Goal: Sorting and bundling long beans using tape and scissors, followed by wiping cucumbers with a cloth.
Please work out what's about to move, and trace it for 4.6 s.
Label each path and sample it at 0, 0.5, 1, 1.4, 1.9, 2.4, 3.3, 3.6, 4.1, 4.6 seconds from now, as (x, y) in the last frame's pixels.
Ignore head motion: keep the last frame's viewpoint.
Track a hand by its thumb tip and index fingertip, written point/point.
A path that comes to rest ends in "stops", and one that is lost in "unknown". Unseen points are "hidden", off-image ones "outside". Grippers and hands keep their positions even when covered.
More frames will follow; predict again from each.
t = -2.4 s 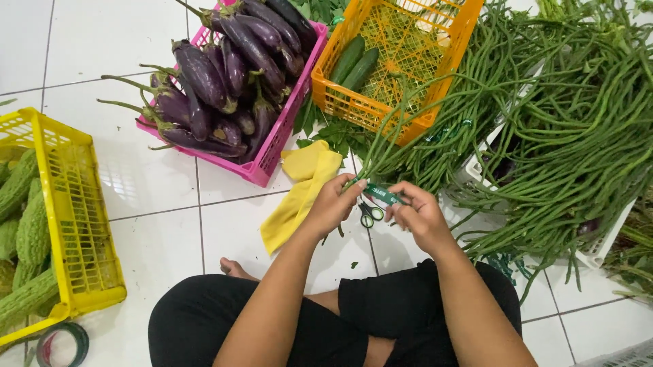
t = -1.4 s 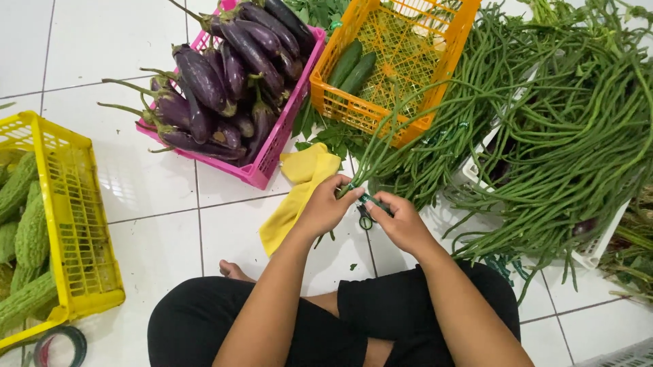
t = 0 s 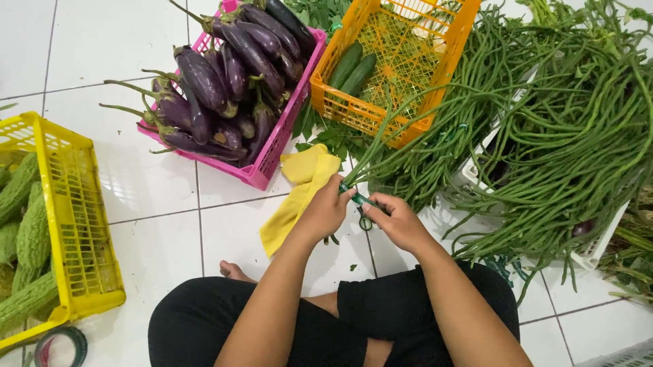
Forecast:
bundle of long beans: (386, 151) (387, 155) (389, 150) (389, 157) (389, 159) (388, 160) (386, 165) (386, 163) (383, 165) (381, 172)
green tape roll: (367, 202) (366, 201) (366, 200) (363, 204) (361, 205) (358, 208) (348, 215) (343, 212) (338, 217) (335, 219)
left hand: (350, 191)/(346, 186) (354, 187)/(346, 179) (348, 185)/(358, 188) (357, 198)/(359, 194) (352, 199)/(350, 186) (349, 200)/(350, 189) (344, 203)/(349, 192) (338, 205)/(343, 191) (335, 206)/(344, 192) (330, 214)/(340, 198)
right hand: (366, 207)/(367, 220) (365, 203)/(365, 217) (365, 204)/(367, 215) (368, 203)/(364, 214) (369, 204)/(359, 214) (366, 205)/(353, 209) (375, 227)/(376, 225) (368, 223)/(375, 219) (371, 223)/(380, 211) (376, 238)/(382, 210)

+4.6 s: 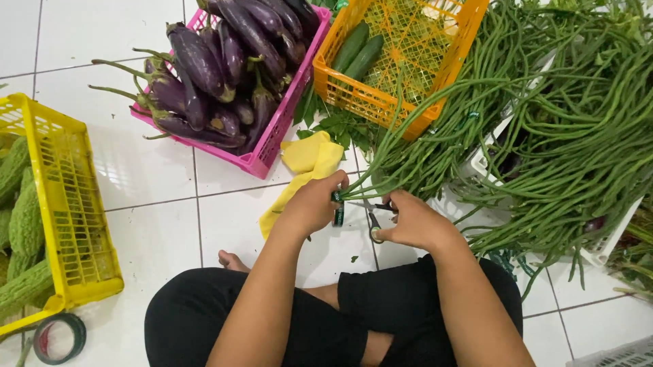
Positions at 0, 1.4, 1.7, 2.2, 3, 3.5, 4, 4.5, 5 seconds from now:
bundle of long beans: (388, 165) (390, 167) (388, 171) (388, 172) (386, 166) (384, 166) (385, 163) (393, 157) (385, 189)
left hand: (334, 207)/(344, 192) (331, 215)/(346, 200) (331, 215)/(345, 200) (332, 216)/(344, 201) (325, 208)/(338, 192) (329, 206)/(336, 190) (327, 203)/(335, 186) (329, 193)/(332, 180) (381, 233)/(378, 240)
right hand: (380, 233)/(387, 204) (388, 228)/(383, 206) (390, 229)/(385, 208) (382, 229)/(376, 208) (392, 225)/(384, 212) (383, 223)/(383, 205) (354, 219)/(359, 207) (357, 226)/(360, 217) (383, 207)/(379, 205)

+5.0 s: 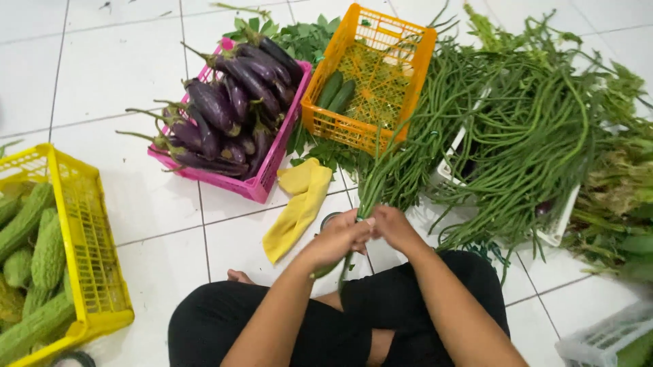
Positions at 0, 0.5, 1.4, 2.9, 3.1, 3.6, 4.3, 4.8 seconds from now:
bundle of long beans: (372, 192) (412, 187) outside hidden hidden hidden hidden hidden
gray crate of cucumbers: (615, 341) (615, 341) (615, 341) (615, 341) (615, 341) (615, 341) (647, 363) (624, 335)
left hand: (375, 220)/(373, 228) (395, 268)/(399, 264) (354, 211)/(350, 200) (343, 238)/(341, 229) (333, 235)/(328, 224) (328, 235)/(322, 229) (360, 248)/(353, 241) (363, 251)/(355, 245)
right hand: (373, 210)/(369, 211) (394, 206)/(381, 169) outside outside outside outside (600, 318)/(599, 332) (570, 250)/(562, 270)

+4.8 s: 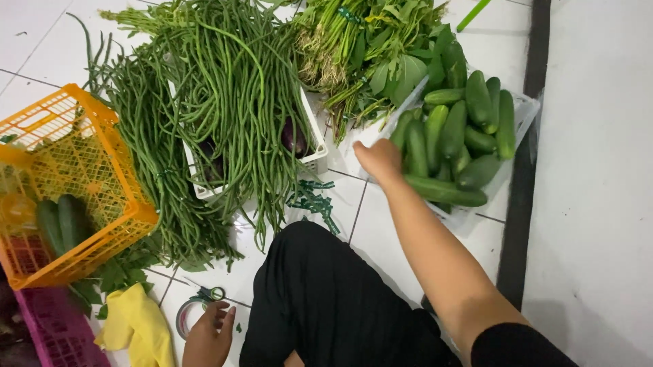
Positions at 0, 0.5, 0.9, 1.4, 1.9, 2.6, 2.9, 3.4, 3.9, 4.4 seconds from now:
yellow cloth: (138, 326) (138, 326) (138, 326) (138, 326) (112, 320) (215, 214) (210, 257) (208, 249) (212, 240) (231, 307)
cucumber: (445, 191) (433, 188) (394, 175) (172, 309) outside (128, 358) outside (179, 352) (137, 358) (125, 354)
gray crate of cucumbers: (455, 141) (423, 145) stops
left hand: (233, 313)/(226, 312) (231, 320)/(225, 318) (233, 320)/(228, 317) (231, 329)/(195, 293) outside outside outside/(137, 366) outside/(191, 344) outside (151, 344)/(139, 342)
right hand: (359, 147)/(371, 162) (371, 161)/(388, 173) (350, 161)/(364, 161) (153, 273)/(155, 293) (127, 338)/(118, 338) (209, 236)/(183, 220) (183, 251)/(182, 241) (194, 229)/(195, 242) (178, 246)/(192, 241) (171, 293)/(176, 306)

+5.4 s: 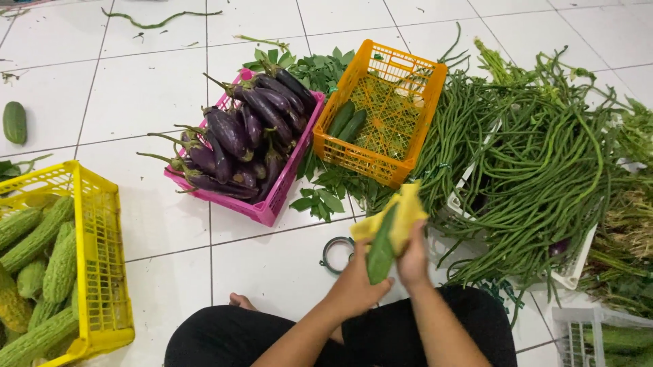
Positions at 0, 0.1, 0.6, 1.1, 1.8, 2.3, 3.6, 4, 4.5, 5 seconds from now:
yellow cloth: (398, 216) (365, 225) (406, 230) (388, 235) (391, 233) (388, 232) (363, 241) (409, 226) (399, 230) (395, 232)
cucumber: (382, 248) (360, 258) (399, 264) (376, 261) (380, 267) (382, 264) (338, 218) (388, 246) (390, 283) (382, 287)
left hand: (385, 282)/(372, 238) (375, 267)/(356, 234) (389, 300)/(393, 251) (356, 286)/(364, 254) (368, 298)/(369, 275) (366, 299)/(371, 270) (360, 228)/(328, 208) (394, 277)/(381, 224) (394, 290)/(395, 278) (390, 297)/(387, 289)
right hand: (421, 225)/(399, 212) (383, 237)/(377, 212) (441, 215)/(427, 215) (394, 219)/(396, 223) (416, 220)/(412, 215) (416, 217)/(410, 214) (373, 238)/(362, 248) (418, 229)/(402, 212) (446, 225)/(425, 227) (429, 228)/(412, 228)

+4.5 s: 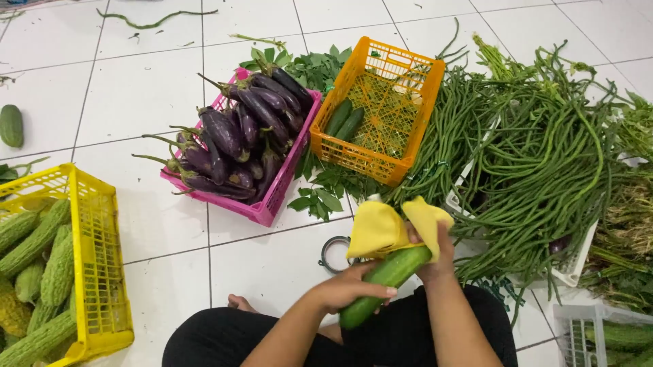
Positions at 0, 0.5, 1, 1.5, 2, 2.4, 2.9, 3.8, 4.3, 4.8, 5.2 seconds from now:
yellow cloth: (393, 228) (389, 230) (353, 241) (367, 229) (400, 217) (390, 232) (365, 245) (381, 239) (385, 244) (398, 243) (384, 230)
cucumber: (385, 282) (377, 286) (360, 282) (375, 256) (383, 246) (363, 234) (352, 222) (375, 269) (370, 278) (376, 285) (365, 285)
left hand: (388, 290)/(390, 277) (385, 297)/(382, 288) (343, 242)/(359, 236) (376, 264)/(373, 242) (376, 267)/(362, 235) (352, 238)/(337, 220) (357, 231)/(338, 210) (376, 293)/(369, 271) (369, 304)/(372, 279) (380, 306)/(382, 294) (377, 297)/(376, 287)
right hand: (440, 221)/(419, 224) (423, 225)/(407, 226) (382, 244)/(359, 214) (400, 214)/(402, 198) (436, 204)/(424, 209) (410, 209)/(406, 217) (383, 238)/(359, 232) (401, 216)/(393, 223) (405, 222)/(399, 231) (430, 219)/(421, 227) (408, 220)/(400, 220)

